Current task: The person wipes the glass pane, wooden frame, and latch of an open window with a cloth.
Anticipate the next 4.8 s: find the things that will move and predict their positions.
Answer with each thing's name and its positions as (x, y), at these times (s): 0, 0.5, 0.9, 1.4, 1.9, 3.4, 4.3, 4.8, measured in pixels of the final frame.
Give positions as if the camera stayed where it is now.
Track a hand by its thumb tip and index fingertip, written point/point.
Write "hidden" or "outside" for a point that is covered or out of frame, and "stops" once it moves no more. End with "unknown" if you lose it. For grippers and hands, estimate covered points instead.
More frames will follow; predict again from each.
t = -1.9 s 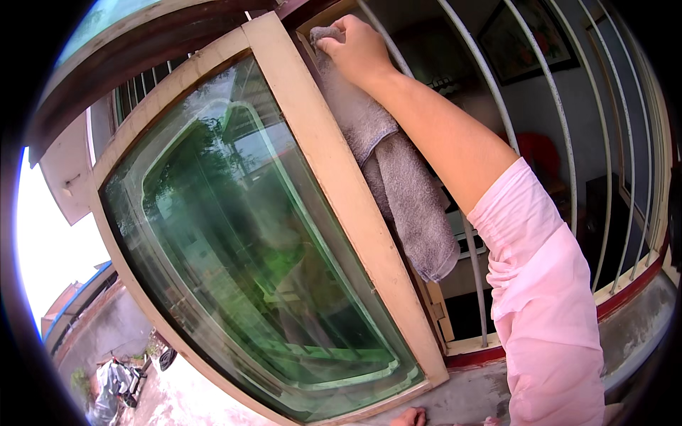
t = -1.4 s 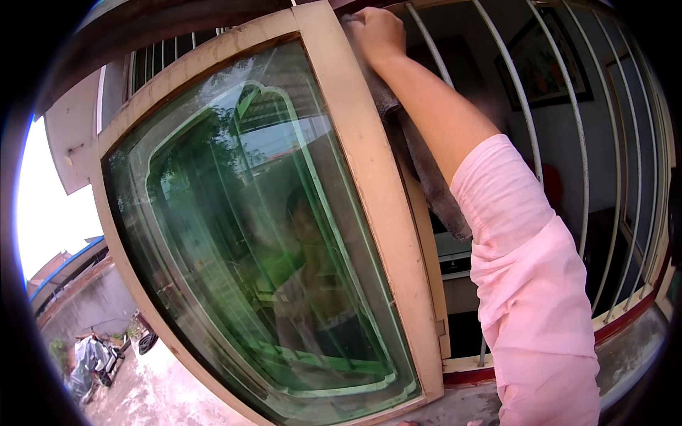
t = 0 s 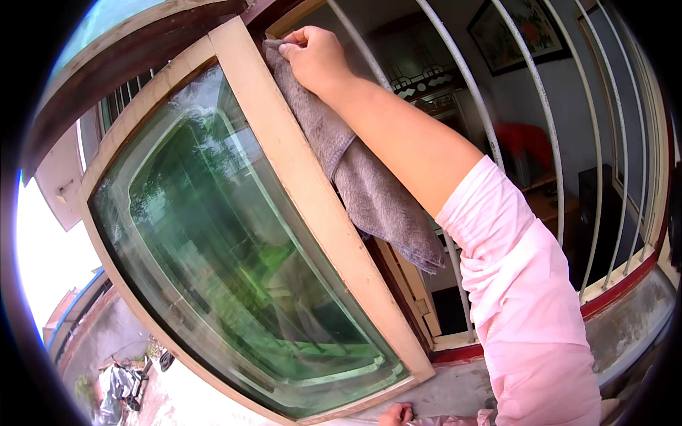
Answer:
grey cleaning cloth: (352, 165) (396, 272) (435, 368) (458, 379) (446, 371) (456, 387) (491, 353) (494, 357)
right hand: (281, 48)/(286, 47) (351, 194)/(346, 181) (422, 330)/(418, 322) (441, 345)/(437, 344) (417, 329)/(428, 328) (442, 362)/(438, 357) (539, 315)/(529, 316) (447, 352)/(449, 348)

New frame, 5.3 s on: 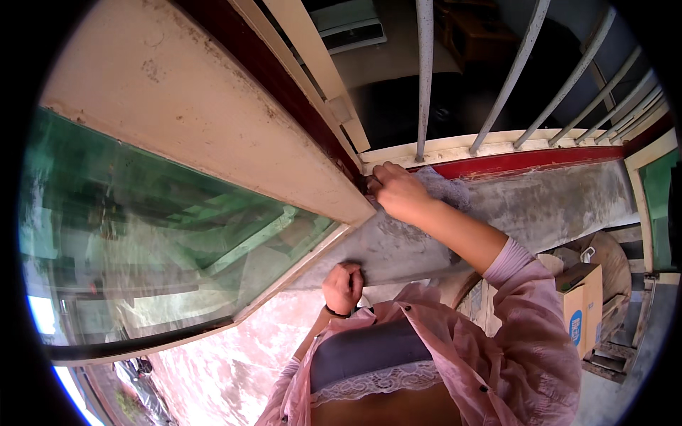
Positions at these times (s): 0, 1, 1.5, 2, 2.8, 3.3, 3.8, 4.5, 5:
grey cleaning cloth: (440, 189) (435, 191) (433, 192) (432, 193) (431, 191) (434, 191) (435, 191) (415, 211) (402, 217)
right hand: (379, 195)/(377, 187) (373, 194)/(372, 186) (375, 194)/(367, 185) (368, 190)/(365, 186) (370, 191)/(370, 185) (367, 190)/(363, 183) (370, 191)/(368, 184) (381, 175)/(370, 173) (381, 178)/(377, 173)

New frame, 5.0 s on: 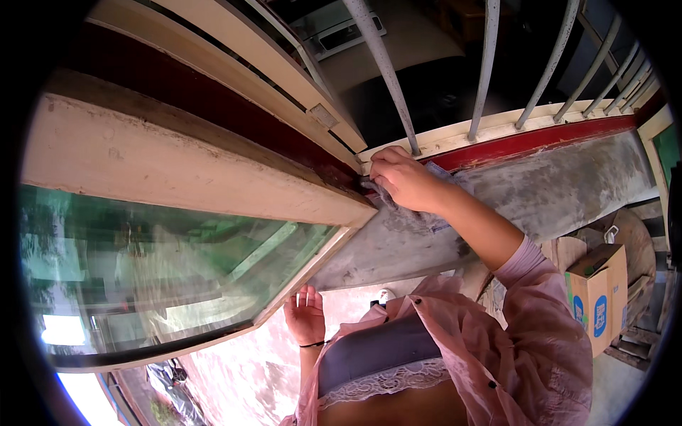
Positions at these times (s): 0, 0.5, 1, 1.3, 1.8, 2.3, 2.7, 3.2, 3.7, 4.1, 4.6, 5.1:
grey cleaning cloth: (405, 213) (398, 193) (439, 197) (439, 198) (444, 193) (441, 195) (443, 192) (414, 219) (407, 233) (413, 231) (411, 248) (410, 253)
wooden window sash with green glass: (155, 253) (155, 237) (155, 232) (159, 229) (158, 227) (159, 225) (162, 222) (160, 231) stops
left hand: (286, 299)/(294, 288) (265, 280)/(278, 275) (261, 274)/(275, 272) (262, 272)/(274, 269) (262, 270)/(274, 270) (260, 269)/(273, 268) (261, 270)/(274, 269) (331, 279)/(336, 265) (377, 252)/(372, 234) (344, 258)/(357, 242) (356, 264)/(357, 250) (370, 272)/(367, 276)
right hand: (379, 177)/(375, 172) (390, 186)/(394, 178) (374, 192)/(372, 187) (373, 191)/(366, 185) (381, 194)/(370, 192) (380, 193)/(366, 189) (385, 195)/(367, 191) (395, 197)/(387, 195) (437, 221)/(430, 208) (476, 210)/(468, 207) (393, 227)/(387, 219) (398, 231)/(389, 223)

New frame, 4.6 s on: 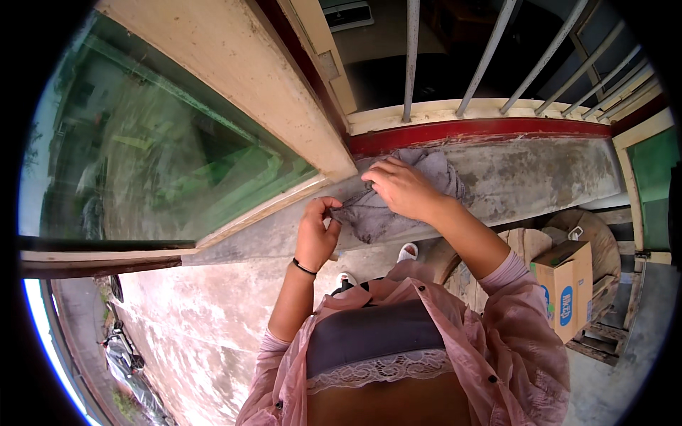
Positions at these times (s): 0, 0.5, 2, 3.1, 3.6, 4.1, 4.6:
grey cleaning cloth: (392, 209) (395, 208) (397, 183) (394, 186) (394, 181) (392, 182) (400, 184)
left hand: (333, 222)/(336, 207) (350, 228)/(349, 229) (335, 230)/(338, 227) (332, 232)/(337, 230) (330, 232)/(335, 229) (330, 233)/(337, 231) (334, 236)/(339, 231)
right hand: (376, 186)/(370, 177) (386, 184)/(377, 175) (366, 125)/(362, 120) (357, 133)/(349, 128) (364, 126)/(355, 120) (350, 133)/(347, 127) (362, 133)/(357, 122)

